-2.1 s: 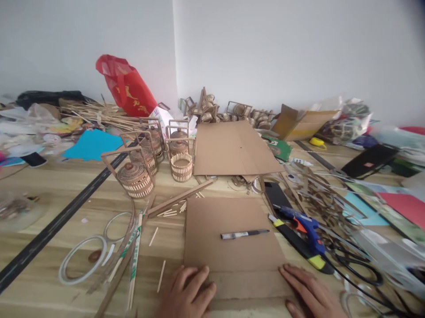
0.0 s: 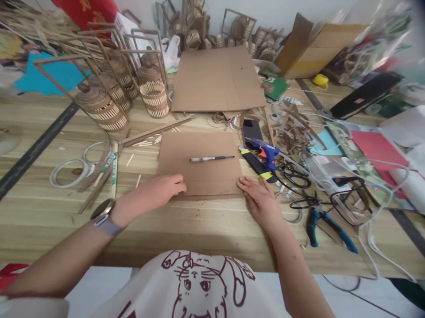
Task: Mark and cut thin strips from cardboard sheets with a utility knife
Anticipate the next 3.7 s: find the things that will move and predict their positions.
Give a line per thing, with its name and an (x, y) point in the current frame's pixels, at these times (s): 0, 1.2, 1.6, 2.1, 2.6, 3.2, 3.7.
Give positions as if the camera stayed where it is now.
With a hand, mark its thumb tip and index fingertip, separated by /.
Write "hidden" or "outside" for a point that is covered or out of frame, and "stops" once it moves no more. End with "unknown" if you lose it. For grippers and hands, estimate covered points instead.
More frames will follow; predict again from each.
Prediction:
black and clear pen: (212, 159) (274, 173) (248, 213) (236, 211) (255, 210) (277, 219) (192, 210)
left hand: (176, 186)/(182, 196) (192, 183)/(226, 188) (193, 186)/(231, 189) (193, 185)/(236, 189) (193, 184)/(234, 189) (193, 185)/(236, 189) (196, 178)/(236, 190)
right hand: (247, 192)/(235, 185) (255, 172)/(258, 172) (225, 204)/(223, 203) (217, 203)/(214, 202) (233, 201)/(229, 199) (247, 205)/(245, 203) (177, 207)/(169, 205)

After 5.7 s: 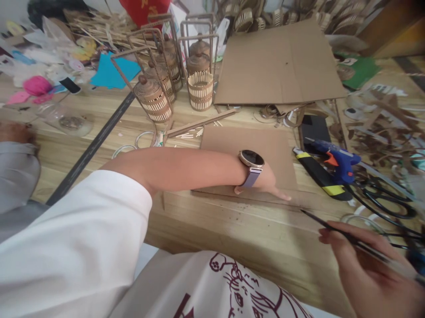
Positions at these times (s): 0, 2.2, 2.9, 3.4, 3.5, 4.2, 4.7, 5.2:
black and clear pen: (362, 246) (287, 163) (266, 158) stops
yellow and black utility knife: (320, 174) hidden (306, 159) (323, 178) (317, 189) (325, 224) (334, 245) (277, 216)
long cardboard straightedge strip: (259, 193) (278, 201) (271, 174) (244, 171) stops
left hand: (235, 180)/(288, 201) (249, 185)/(265, 194) (232, 175)/(236, 172) (236, 206)/(241, 192) (234, 206)/(239, 193) (212, 200)/(213, 189) (200, 196)/(202, 189) (243, 199)/(245, 175)
right hand: (323, 229)/(322, 226) (296, 161)/(290, 150) (315, 172)/(311, 164) (319, 163)/(307, 161) (311, 171)/(304, 173) (307, 197)/(309, 202) (314, 215)/(310, 221) (272, 220)/(272, 218)

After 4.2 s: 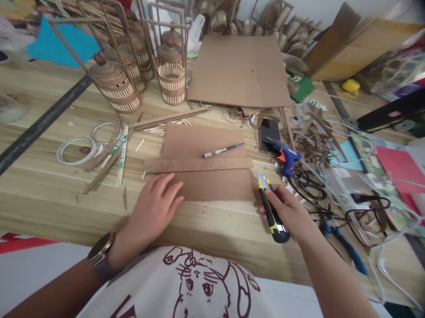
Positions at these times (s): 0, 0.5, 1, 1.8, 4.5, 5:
yellow and black utility knife: (272, 208) (275, 224) (237, 206) (224, 197) (239, 201) (250, 203)
left hand: (179, 195)/(181, 184) (167, 191)/(170, 184) (209, 192)/(212, 170) (215, 172)/(215, 152) (214, 173)/(215, 152) unknown
right hand: (259, 187)/(261, 192) (263, 201)/(262, 207) (233, 209)/(234, 208) (226, 200)/(228, 200) (243, 202)/(241, 199) unknown

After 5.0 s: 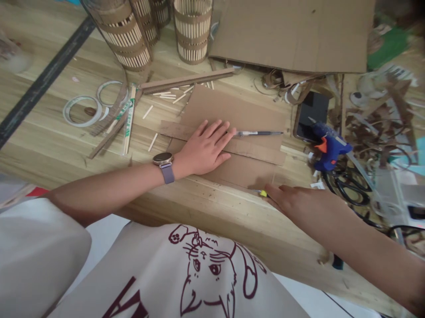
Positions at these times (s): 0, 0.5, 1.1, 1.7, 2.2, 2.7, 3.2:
yellow and black utility knife: (265, 194) (278, 199) (286, 203) (287, 202) (287, 204) (305, 205) (237, 183)

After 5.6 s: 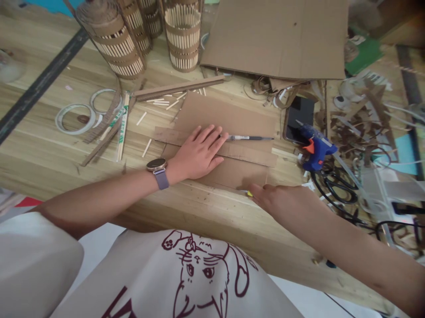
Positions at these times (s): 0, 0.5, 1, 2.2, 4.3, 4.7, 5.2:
yellow and black utility knife: hidden hidden hidden (287, 205) (272, 201) (282, 204) (232, 187)

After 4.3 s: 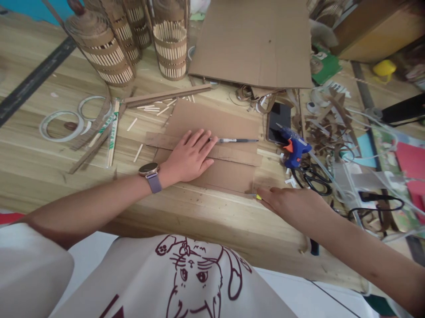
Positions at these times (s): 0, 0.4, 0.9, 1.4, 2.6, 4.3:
yellow and black utility knife: (260, 198) (270, 201) (223, 187) (197, 178) (195, 178) (247, 189)
left hand: (212, 160)/(215, 138) (212, 160)/(215, 138) (204, 146)/(208, 129) (198, 155)/(199, 134) (198, 157)/(201, 137) (199, 157)/(201, 137)
right hand: (268, 197)/(262, 195) (269, 200)/(273, 202) (221, 190)/(231, 189) (196, 181)/(205, 180) (215, 179)/(206, 183) (237, 192)/(244, 191)

